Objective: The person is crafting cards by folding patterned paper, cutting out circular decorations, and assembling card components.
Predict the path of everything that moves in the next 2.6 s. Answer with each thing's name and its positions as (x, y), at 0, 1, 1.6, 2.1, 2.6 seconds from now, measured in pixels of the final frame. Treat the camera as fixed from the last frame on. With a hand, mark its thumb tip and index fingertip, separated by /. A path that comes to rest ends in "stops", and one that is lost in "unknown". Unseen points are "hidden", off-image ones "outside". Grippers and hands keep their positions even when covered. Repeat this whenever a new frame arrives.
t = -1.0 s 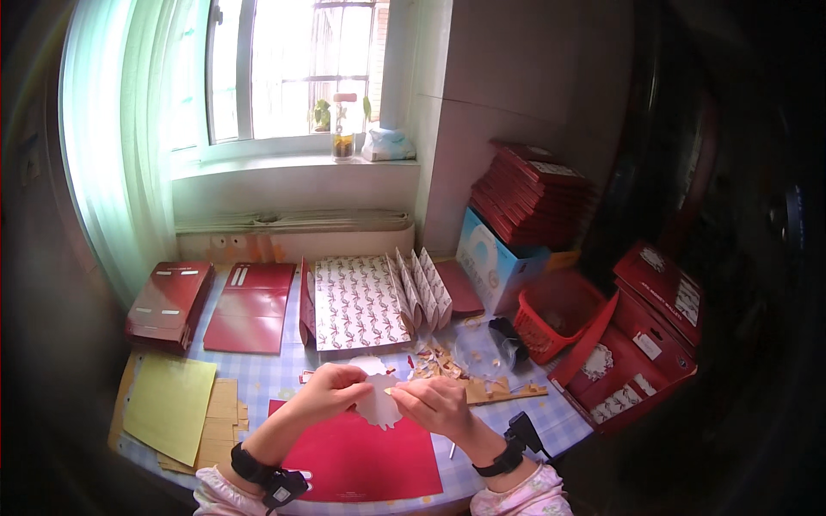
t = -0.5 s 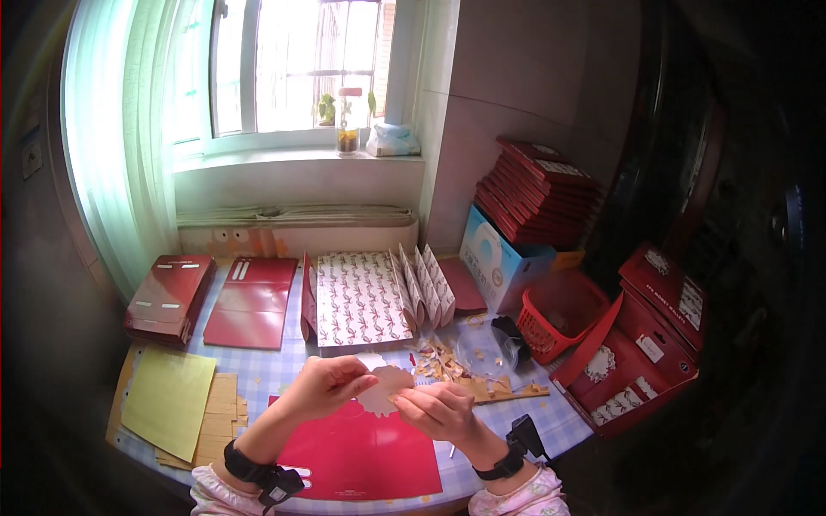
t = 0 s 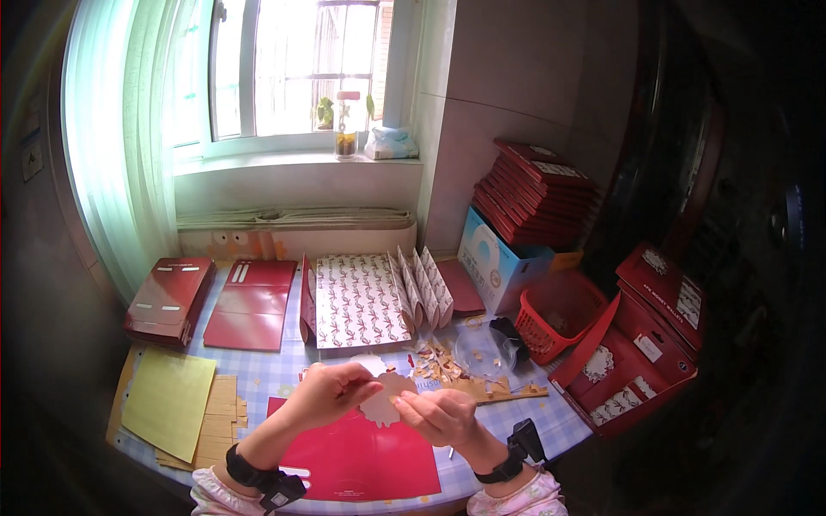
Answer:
right hand: (408, 407)/(399, 401) (404, 406)/(396, 403) (388, 394)/(401, 365) (385, 391)/(379, 391) (386, 397)/(388, 390)

